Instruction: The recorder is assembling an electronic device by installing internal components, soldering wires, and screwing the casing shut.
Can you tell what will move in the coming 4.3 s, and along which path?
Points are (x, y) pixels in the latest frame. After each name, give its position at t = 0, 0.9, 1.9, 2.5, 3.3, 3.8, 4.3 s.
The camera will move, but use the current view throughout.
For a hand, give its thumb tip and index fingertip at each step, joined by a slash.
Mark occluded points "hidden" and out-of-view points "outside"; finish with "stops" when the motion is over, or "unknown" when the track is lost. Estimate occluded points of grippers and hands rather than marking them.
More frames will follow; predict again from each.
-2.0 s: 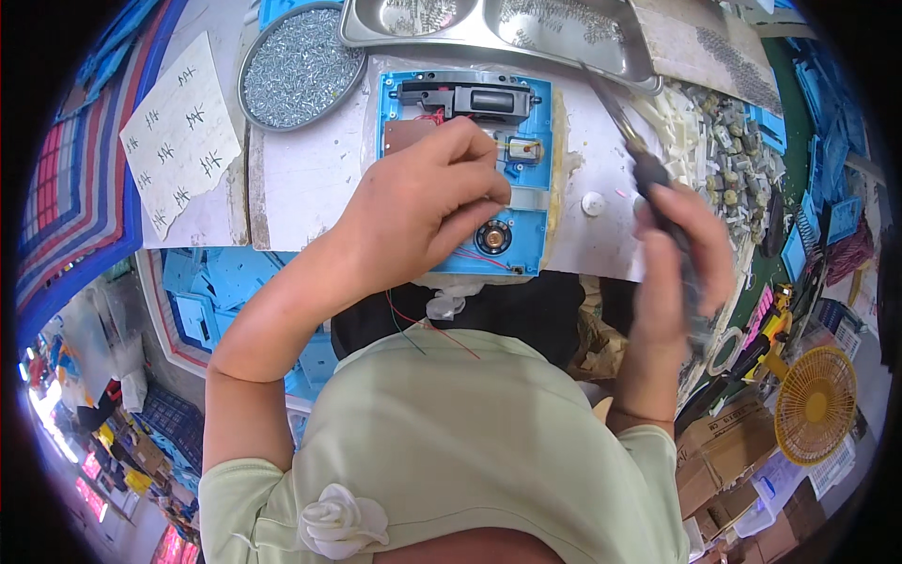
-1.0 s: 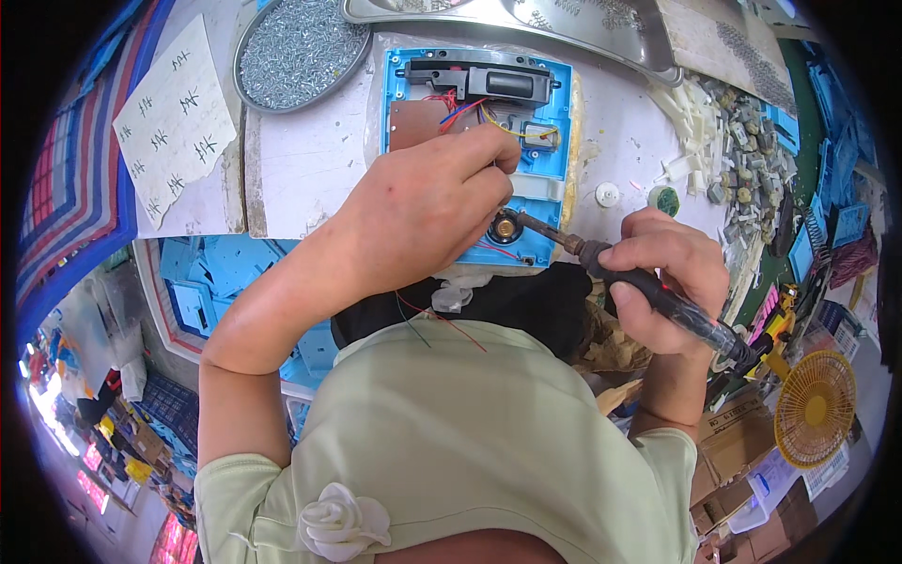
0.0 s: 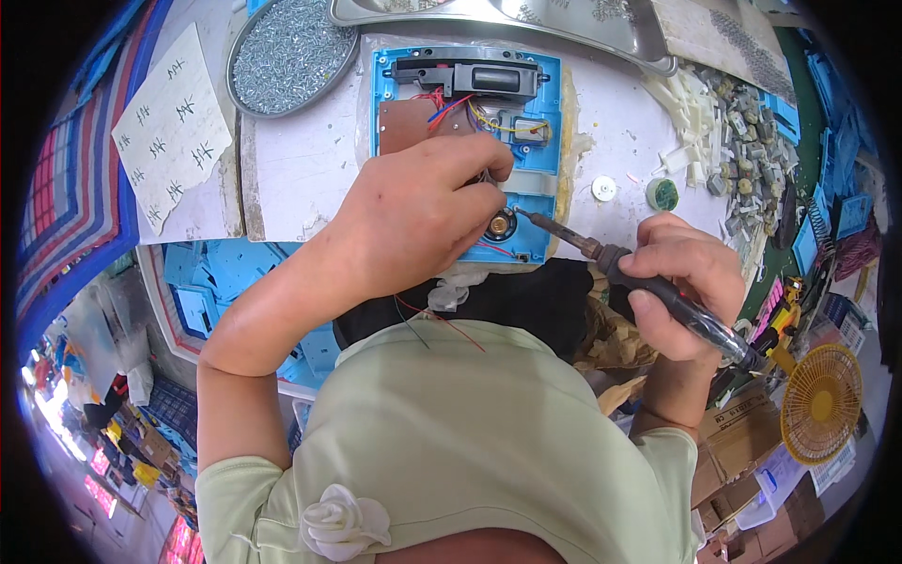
black-handled soldering iron: (634, 275) (655, 274) (824, 282) (831, 255) stops
left hand: (473, 214)/(495, 199) (475, 217)/(495, 203) (457, 211)/(478, 195) (437, 212)/(473, 191) (484, 191)/(509, 160) (499, 174)/(518, 143) (497, 173)/(518, 144)
right hand: (631, 295)/(632, 261) (663, 298)/(666, 257) (826, 299)/(818, 278) (519, 237)/(540, 223) (538, 136)/(569, 142) (555, 142)/(576, 141) (554, 130)/(570, 144)

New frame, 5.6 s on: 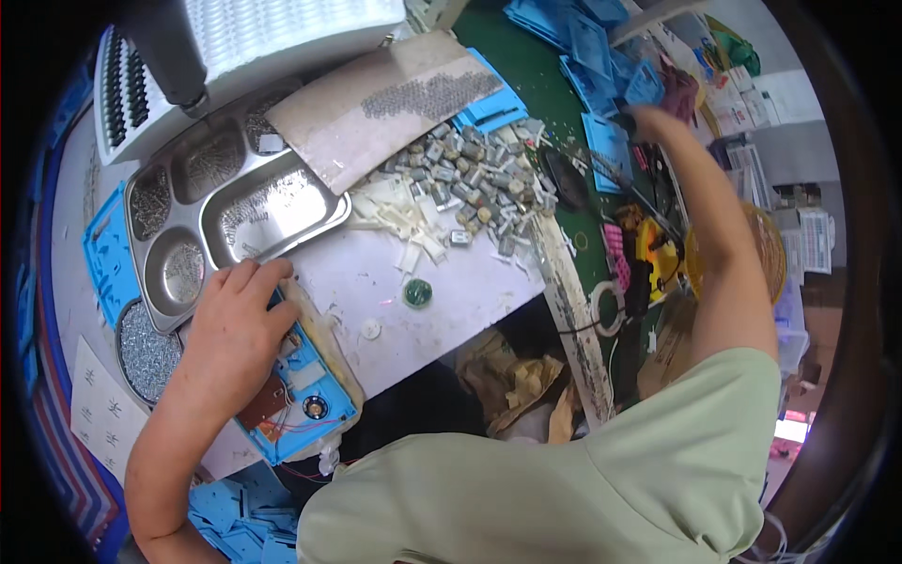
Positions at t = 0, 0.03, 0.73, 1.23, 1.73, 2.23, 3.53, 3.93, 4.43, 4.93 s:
blue plastic casing cover: hidden hidden (545, 123) (271, 351) (274, 365) stops
left hand: (275, 333)/(282, 317) (272, 334)/(279, 315) (259, 399)/(233, 302) (241, 391)/(179, 339) (251, 397)/(189, 359) (256, 417)/(223, 389) (201, 376)/(195, 374) (203, 371)/(194, 371) (211, 371)/(192, 376) (159, 361)/(152, 366)
right hand: (633, 133)/(623, 114) (629, 134)/(619, 117) (610, 80)/(606, 27) (314, 367)/(308, 292) (321, 371)/(297, 322) (332, 373)/(292, 334) (217, 304)/(227, 285) (261, 276)/(274, 266) (267, 279)/(274, 266) (301, 359)/(309, 345)

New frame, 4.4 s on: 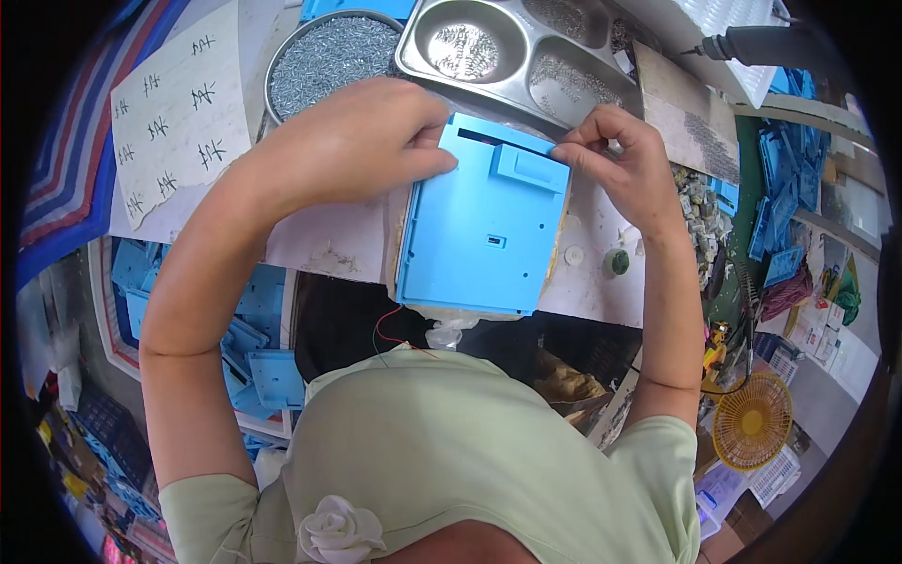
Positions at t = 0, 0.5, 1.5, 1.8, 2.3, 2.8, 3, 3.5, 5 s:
blue plastic casing cover: (483, 217) (478, 214) (479, 214) (477, 212) (477, 212) (477, 212) (477, 212) (477, 212) (466, 231)
gray electric screwdriver: (768, 45) hidden hidden hidden hidden hidden (792, 163) (769, 246) (765, 298)
left hand: (435, 156)/(399, 138) (341, 91)/(323, 88) (414, 216)/(405, 213) (429, 265)/(443, 253) (436, 279)/(438, 272) (499, 241)/(515, 230) (506, 234)/(527, 219) (531, 248)/(549, 227) (545, 155)/(528, 139)
right hand: (563, 149)/(574, 147) (528, 233)/(550, 230) (503, 281)/(529, 258) (546, 279)/(582, 236) (611, 178)/(616, 166) unknown

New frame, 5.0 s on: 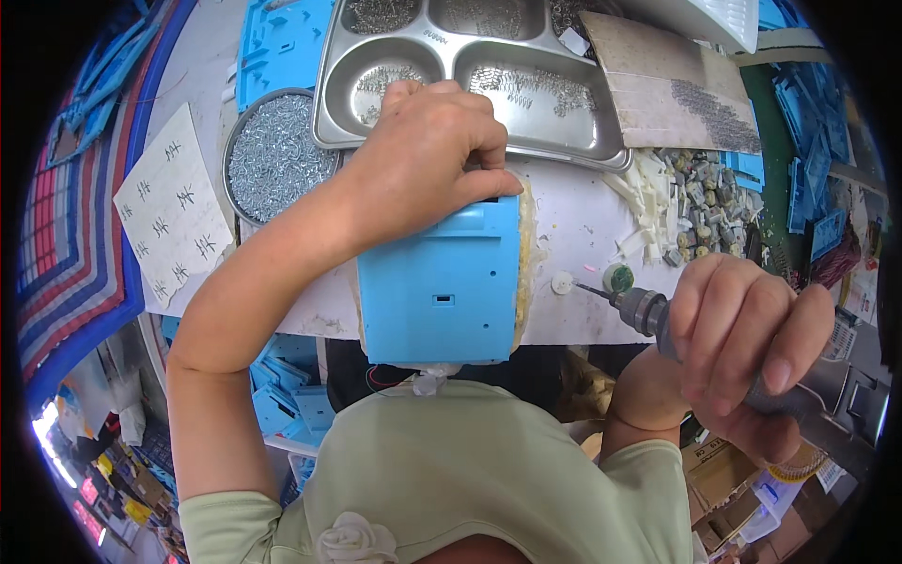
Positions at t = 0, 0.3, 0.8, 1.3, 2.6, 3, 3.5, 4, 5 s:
blue plastic casing cover: (440, 276) (438, 272) (434, 259) stops
gray electric screwdriver: (754, 367) (744, 404) (750, 394) (719, 230) (659, 197) (585, 152) (603, 163) (679, 369) (628, 541)
left hand: (499, 183)/(474, 171) (470, 170)/(455, 155) (413, 131)/(397, 117) (265, 176)/(252, 173) (469, 140)/(444, 131) (419, 303)/(379, 289) (424, 320)/(409, 301) (451, 274)/(425, 276) (472, 337)/(452, 351)
right hand: (752, 486)/(775, 378) (747, 502)/(768, 398) (750, 488)/(769, 386) (774, 304)/(710, 169) (737, 292)/(656, 147) (551, 283)/(562, 152) (637, 339)/(624, 173) outside/(778, 453) outside

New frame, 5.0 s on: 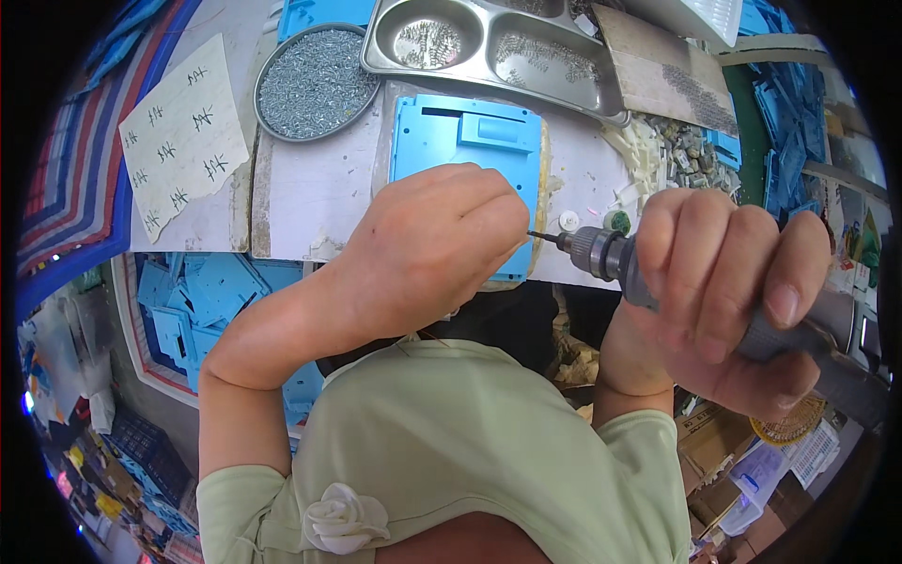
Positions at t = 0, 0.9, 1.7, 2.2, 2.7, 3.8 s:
gray electric screwdriver: (733, 303) (713, 324) (657, 327) (671, 229) (699, 197) (693, 72)
left hand: (502, 240)/(491, 239) (483, 243)/(485, 234) (468, 243)/(476, 226) (468, 243)/(473, 228) (466, 249)/(472, 235) (457, 240)/(463, 228)
right hand: (794, 438)/(786, 313) (728, 406)/(709, 302) (542, 323)/(579, 300) (583, 231)/(606, 218) (704, 250)/(676, 186) (754, 104)/(694, 47)

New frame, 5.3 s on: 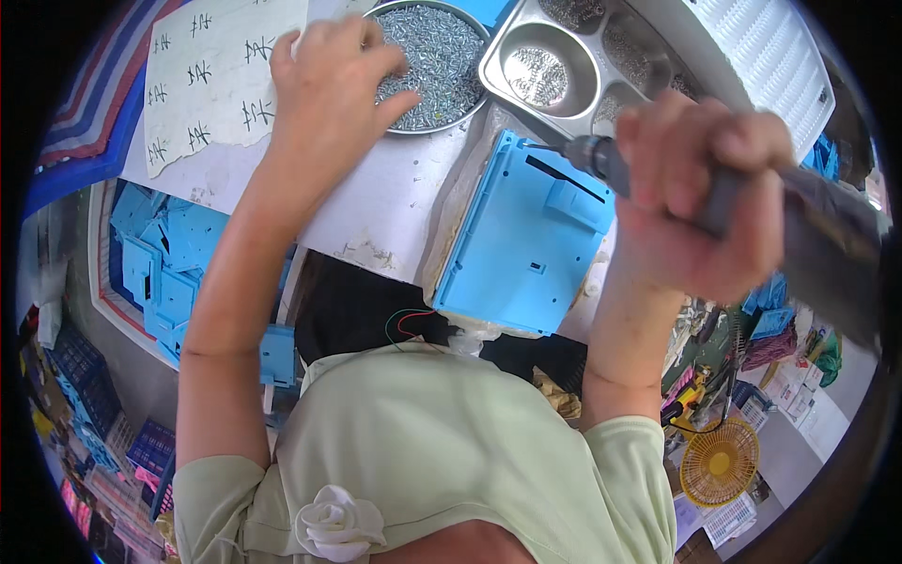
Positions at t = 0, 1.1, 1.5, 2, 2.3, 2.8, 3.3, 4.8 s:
gray electric screwdriver: (740, 209) (689, 178) (709, 347) (711, 222) (707, 199) (697, 368) (679, 379) (575, 387)
left hand: (405, 100)/(399, 80) (448, 184)/(448, 171) (482, 229)/(494, 221) (484, 274)/(488, 269) (485, 274)/(487, 269) (483, 270)/(488, 266) (487, 270)/(489, 263) (428, 157)/(422, 145)
right hand: (752, 195)/(709, 145) (639, 163)/(599, 135) (759, 428)/(733, 344) (669, 183)/(626, 145) (639, 167)/(620, 159) (676, 393)/(661, 317) (641, 415)/(643, 335) (488, 400)/(520, 341)

